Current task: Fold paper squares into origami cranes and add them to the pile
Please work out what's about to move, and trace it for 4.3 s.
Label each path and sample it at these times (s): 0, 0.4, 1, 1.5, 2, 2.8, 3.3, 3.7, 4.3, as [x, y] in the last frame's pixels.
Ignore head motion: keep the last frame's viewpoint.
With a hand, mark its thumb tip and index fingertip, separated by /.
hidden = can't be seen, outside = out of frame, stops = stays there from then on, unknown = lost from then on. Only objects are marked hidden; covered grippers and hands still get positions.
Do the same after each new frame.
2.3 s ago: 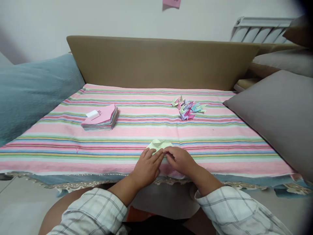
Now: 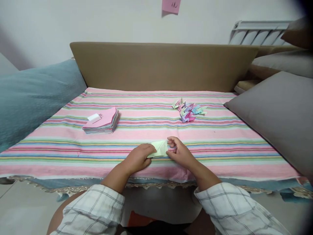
left hand: [149, 156]/[157, 153] [156, 159]/[158, 157] [154, 158]/[158, 157] [157, 157]/[155, 157] [157, 157]/[155, 157] [156, 154]/[151, 159] [158, 161]/[157, 155] [157, 159]/[157, 157] [158, 161]/[164, 158]
right hand: [168, 151]/[167, 141] [169, 151]/[160, 148] [168, 154]/[161, 156] [164, 156]/[162, 156] [163, 154]/[162, 154] [160, 151]/[162, 153] [166, 155]/[162, 154] [168, 159]/[164, 157] [168, 159]/[164, 159]

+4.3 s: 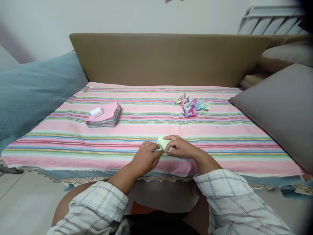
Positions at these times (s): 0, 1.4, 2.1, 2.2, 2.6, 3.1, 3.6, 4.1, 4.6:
left hand: [159, 155]/[165, 153] [156, 151]/[153, 153] [155, 152]/[150, 151] [154, 153]/[150, 152] [150, 154]/[149, 151] [163, 169]/[166, 153] [160, 167]/[165, 152] [165, 167]/[169, 151] [165, 167]/[168, 151]
right hand: [169, 154]/[165, 153] [163, 147]/[164, 149] [162, 148]/[163, 147] [162, 148]/[163, 147] [162, 148]/[164, 148] [163, 147]/[164, 147] [169, 144]/[166, 144] [172, 141]/[167, 143] [170, 141]/[169, 143]

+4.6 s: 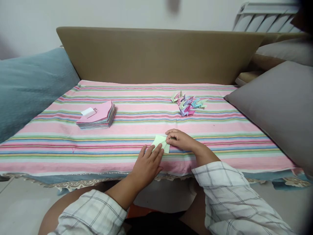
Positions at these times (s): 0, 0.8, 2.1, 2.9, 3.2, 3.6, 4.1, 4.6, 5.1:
right hand: [167, 141]/[166, 143] [166, 142]/[166, 140] [168, 139]/[166, 135] [168, 141]/[165, 129] [170, 139]/[166, 130] [166, 141]/[166, 129] [171, 139]/[163, 133] [160, 156]/[156, 141] [161, 158]/[157, 142]

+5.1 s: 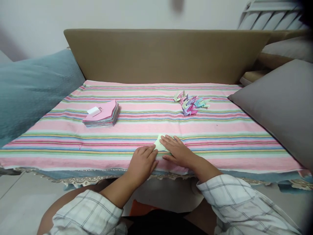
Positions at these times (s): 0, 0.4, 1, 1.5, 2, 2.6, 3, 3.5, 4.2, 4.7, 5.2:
light green origami paper: [159, 143] [161, 140] [161, 139] [163, 140] [165, 141] [164, 139] [164, 139] [165, 141] [161, 138] [158, 141] [157, 141]
left hand: [157, 160]/[158, 151] [153, 146]/[156, 143] [159, 159]/[162, 148] stops
right hand: [163, 156]/[159, 141] [165, 149]/[163, 139] [163, 158]/[160, 145] [167, 154]/[167, 143] [172, 150]/[173, 141] [164, 157]/[160, 148] [163, 155]/[163, 148] [170, 149]/[172, 143] [163, 159]/[161, 144] unknown

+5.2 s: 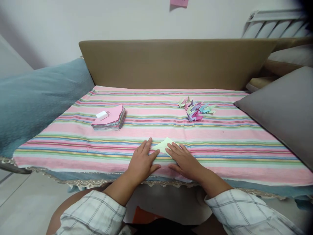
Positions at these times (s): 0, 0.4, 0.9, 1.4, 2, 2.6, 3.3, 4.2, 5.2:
light green origami paper: [163, 146] [163, 146] [168, 143] [167, 143] [169, 145] [165, 143] [166, 147] [168, 148] [163, 138]
left hand: [158, 166]/[160, 150] [156, 165]/[154, 151] [164, 163]/[166, 150] [167, 170]/[167, 151] unknown
right hand: [169, 166]/[165, 150] [169, 165]/[165, 149] [169, 165]/[165, 150] [169, 166]/[166, 149] [180, 155]/[178, 145] [163, 164]/[163, 145] [171, 162]/[171, 144] [172, 163]/[169, 143] [167, 145]/[165, 143]

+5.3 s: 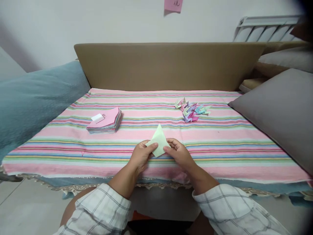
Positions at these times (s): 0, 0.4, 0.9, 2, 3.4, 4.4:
light green origami paper: [159, 142] [158, 151] [157, 147] [158, 148] [157, 150] [154, 150]
left hand: [160, 144]/[159, 145] [157, 147]/[154, 137] [163, 167]/[163, 151] [160, 169]/[160, 146] [156, 166]/[156, 158] [149, 151]/[151, 146]
right hand: [165, 147]/[163, 141] [165, 145]/[169, 143] [169, 146]/[167, 143] [161, 170]/[159, 150] [163, 171]/[158, 157] [159, 153]/[158, 147]

